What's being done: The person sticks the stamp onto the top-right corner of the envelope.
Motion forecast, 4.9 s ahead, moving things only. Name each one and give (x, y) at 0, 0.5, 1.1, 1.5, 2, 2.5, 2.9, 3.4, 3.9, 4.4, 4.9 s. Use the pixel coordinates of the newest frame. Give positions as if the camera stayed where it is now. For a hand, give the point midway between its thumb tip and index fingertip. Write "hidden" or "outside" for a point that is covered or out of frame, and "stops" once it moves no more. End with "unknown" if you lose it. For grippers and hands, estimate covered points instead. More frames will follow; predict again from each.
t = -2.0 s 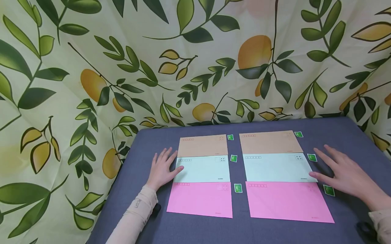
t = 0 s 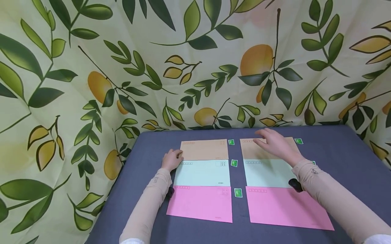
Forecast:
green postage stamp: (231, 142) (231, 142) (231, 142) (230, 141) (231, 141) (230, 142) (227, 138) (219, 141) stops
right hand: (258, 138) (243, 138) (236, 140) (235, 140) (235, 141) (237, 141) (233, 136) (225, 139) (224, 140) stops

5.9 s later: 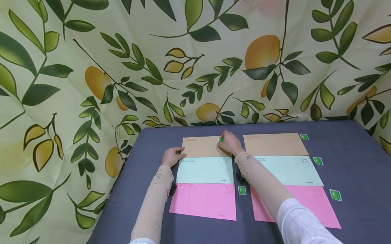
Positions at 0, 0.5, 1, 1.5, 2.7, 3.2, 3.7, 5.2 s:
green postage stamp: (304, 137) (304, 137) (304, 137) (304, 137) (304, 137) (304, 136) (304, 136) (291, 136)
left hand: (186, 152) (187, 151) (195, 149) (226, 148) (252, 151) stops
right hand: (223, 141) (224, 138) (228, 134) (253, 129) (315, 136) (313, 137) (313, 137) (300, 137)

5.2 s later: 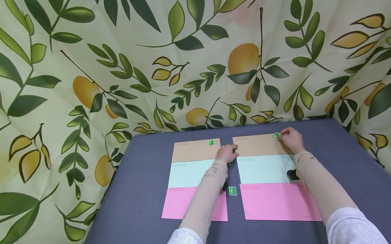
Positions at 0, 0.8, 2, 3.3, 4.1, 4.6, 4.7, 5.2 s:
left hand: (241, 150) (241, 150) (241, 150) (233, 145) (204, 158) (190, 168) (188, 169) (181, 175)
right hand: (284, 136) (284, 135) (280, 138) (266, 134) (237, 147) (230, 157) (230, 158) (231, 160)

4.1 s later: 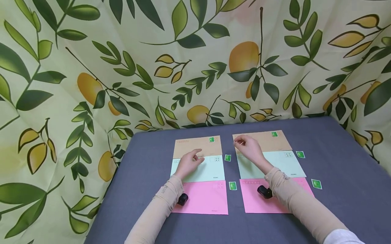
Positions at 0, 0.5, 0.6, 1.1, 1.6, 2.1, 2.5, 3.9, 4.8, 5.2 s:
green postage stamp: (228, 158) (228, 158) (228, 158) (228, 157) (228, 157) (228, 158) (227, 158) (212, 159) stops
left hand: (205, 154) (191, 164) (189, 165) (182, 171) (179, 171) stops
right hand: (237, 143) (230, 153) (230, 155) (231, 156) (231, 157) (231, 159) (232, 157) (215, 158) stops

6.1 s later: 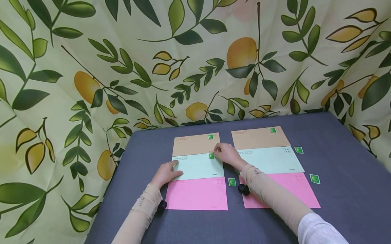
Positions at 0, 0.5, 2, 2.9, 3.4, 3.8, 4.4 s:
green postage stamp: (299, 150) (299, 150) hidden (298, 150) (299, 151) (298, 151) (286, 148)
left hand: (182, 168) (197, 162) (246, 167) stops
right hand: (216, 153) (229, 149) (299, 146) (307, 150) (308, 151) (307, 151) (295, 148)

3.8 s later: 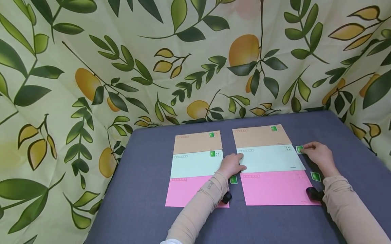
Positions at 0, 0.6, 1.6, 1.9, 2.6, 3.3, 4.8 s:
green postage stamp: (299, 149) (287, 146) (283, 148) stops
left hand: (248, 162) (248, 162) (249, 162) (248, 162) (248, 162) (243, 162) (195, 187)
right hand: (308, 150) (296, 146) (290, 149) (288, 149) (287, 151) (283, 147) (237, 178)

